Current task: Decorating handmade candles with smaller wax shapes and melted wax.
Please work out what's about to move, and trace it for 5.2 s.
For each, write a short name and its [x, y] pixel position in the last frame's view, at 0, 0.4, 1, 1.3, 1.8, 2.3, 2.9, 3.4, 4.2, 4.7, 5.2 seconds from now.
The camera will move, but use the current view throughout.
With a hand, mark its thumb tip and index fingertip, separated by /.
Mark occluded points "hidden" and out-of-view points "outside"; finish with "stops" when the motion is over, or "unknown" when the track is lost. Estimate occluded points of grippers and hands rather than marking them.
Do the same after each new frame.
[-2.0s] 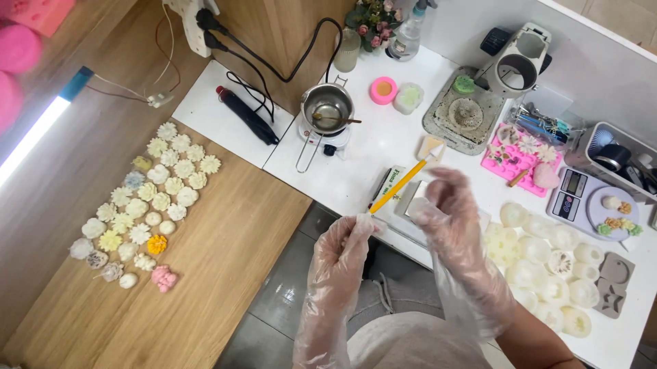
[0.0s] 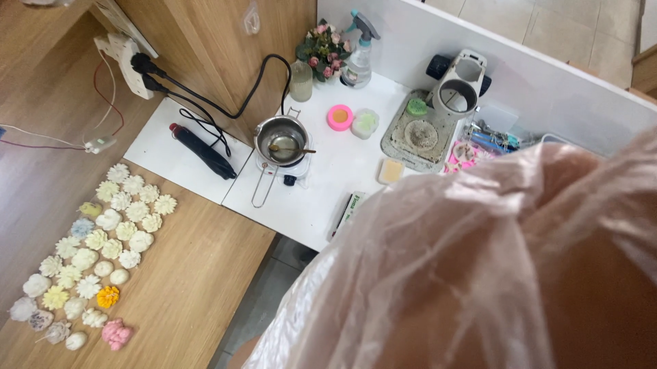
yellow-handled sculpting tool: hidden [490, 155] [419, 204] [414, 240] [412, 233] [409, 229] [411, 225] [411, 227] [412, 223] [334, 128] [303, 112]
small cream wax flower: hidden hidden [336, 244] [343, 242] [355, 239] [354, 239] [354, 240] [354, 242] [347, 239] [325, 260] [309, 247]
square candle with orange flower: hidden hidden [379, 228] [379, 228] [380, 223] [379, 223] [379, 224] [379, 225] [414, 247] stops
right hand: [453, 117]/[435, 133] [440, 142]/[427, 158] [412, 197]/[420, 203] [407, 232]/[415, 240] [403, 226]/[409, 233] [402, 221]/[407, 231] [401, 216]/[409, 227] [401, 218]/[410, 230] [410, 214]/[416, 223] [324, 122]/[328, 135] [286, 112]/[291, 119]

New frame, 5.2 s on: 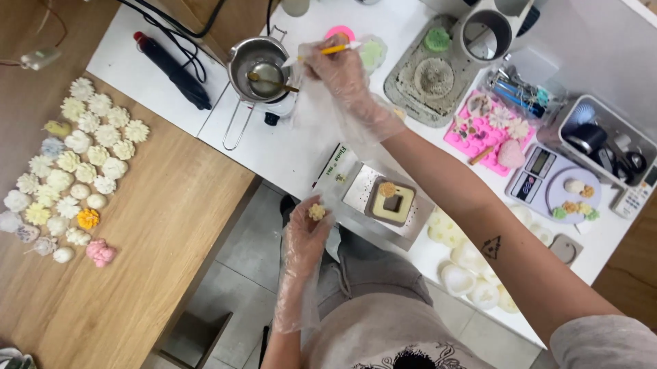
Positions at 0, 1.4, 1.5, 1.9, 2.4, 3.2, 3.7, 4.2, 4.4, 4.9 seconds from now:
yellow-handled sculpting tool: [324, 52] [476, 271] [470, 275] [422, 286] [416, 277] [454, 186] [455, 190] [445, 198] [446, 196] [431, 182]
small cream wax flower: [317, 212] [395, 212] stops
square candle with orange flower: [391, 203] [391, 203] [391, 203] [391, 203] [391, 203] [391, 203] [419, 238] stops
left hand: [331, 219]/[321, 199] [398, 224]/[408, 199] [397, 229]/[405, 190] [339, 192]/[343, 178] [358, 212]/[362, 193] [404, 259]/[392, 246] [413, 255]/[398, 218] [417, 254]/[404, 221] [418, 255]/[402, 230] [415, 251]/[401, 227]
right hand: [303, 52]/[309, 60] [478, 262]/[473, 269] [474, 265]/[470, 274] [424, 271]/[424, 273] [411, 261]/[410, 267] [447, 173]/[445, 186] [447, 176]/[446, 200] [443, 182]/[440, 200] [442, 181]/[442, 202] [424, 173]/[432, 190]

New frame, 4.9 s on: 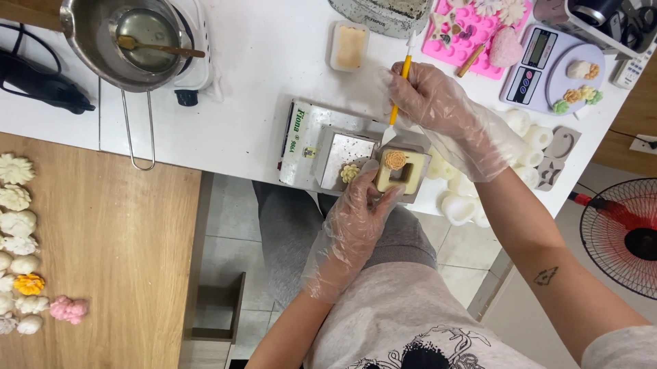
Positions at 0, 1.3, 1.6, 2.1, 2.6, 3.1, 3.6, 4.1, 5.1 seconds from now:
yellow-handled sculpting tool: [400, 90] [400, 92] [401, 92] [430, 99] [429, 104] [439, 104] [430, 106] [430, 102] [402, 87]
left hand: [400, 191]/[374, 166] [402, 190]/[366, 168] [401, 191]/[364, 169] [398, 190]/[362, 167] stops
right hand: [389, 81]/[403, 101] [393, 73]/[399, 100] [394, 75]/[401, 102] [423, 86]/[425, 108] [424, 84]/[422, 111] [446, 80]/[434, 103] [430, 86]/[422, 105] [432, 78]/[424, 98] [393, 65]/[400, 96]

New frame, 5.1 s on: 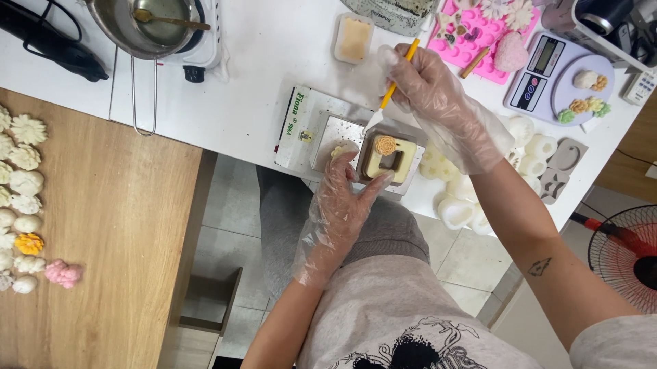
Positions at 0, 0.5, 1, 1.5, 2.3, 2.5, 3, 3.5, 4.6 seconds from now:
yellow-handled sculpting tool: [397, 78] [390, 73] [400, 73] [399, 87] [400, 94] [393, 98] [395, 95] [405, 90] [391, 114]
left hand: [389, 179]/[354, 153] [386, 179]/[351, 153] [331, 145]/[322, 124] [328, 117]/[344, 88] [322, 115]/[341, 89] [323, 117]/[341, 90] [322, 115]/[340, 89] [345, 93]/[349, 112] [341, 112]/[344, 94]
right hand: [388, 54]/[395, 87] [382, 59]/[390, 86] [391, 53]/[395, 82] [389, 74]/[399, 102] [392, 78]/[392, 105] [384, 90]/[387, 106] [388, 85]/[386, 101] [403, 72]/[395, 103] [384, 109]/[385, 126]

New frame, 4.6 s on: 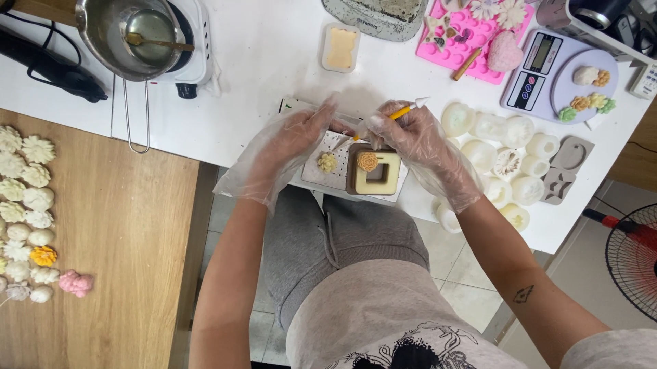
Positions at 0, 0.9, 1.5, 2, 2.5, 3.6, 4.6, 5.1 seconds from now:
yellow-handled sculpting tool: [381, 123] [388, 116] [366, 81] [217, 20] [151, 22] [436, 108] [393, 115] [388, 120]
left hand: [333, 123]/[337, 103] [334, 105]/[342, 127] [306, 80]/[331, 108] [84, 30]/[159, 48] outside/[165, 22] [361, 212]/[350, 129] [370, 206]/[364, 135] [372, 205]/[363, 137]
right hand: [373, 119]/[376, 135] [382, 107]/[379, 124] [362, 71]/[364, 99] outside/[205, 25] [129, 10]/[148, 26] [436, 100]/[425, 107] [385, 109]/[387, 127] [378, 114]/[386, 131]

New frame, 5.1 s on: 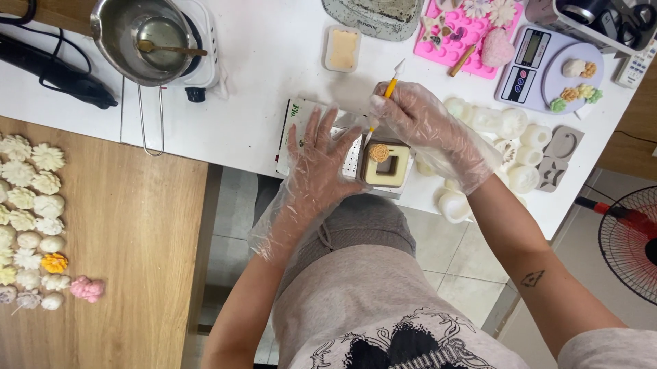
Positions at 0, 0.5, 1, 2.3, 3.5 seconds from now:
yellow-handled sculpting tool: [381, 107] [378, 104] [360, 94] [168, 56] [179, 79]
left hand: [369, 193]/[357, 126] [372, 197]/[350, 120] [305, 125]/[321, 121] [90, 78]/[156, 49] [61, 42]/[161, 42]
right hand: [371, 101]/[380, 117] [374, 93]/[373, 112] [354, 80]/[357, 108] [142, 51]/[155, 55] [139, 88]/[139, 74]

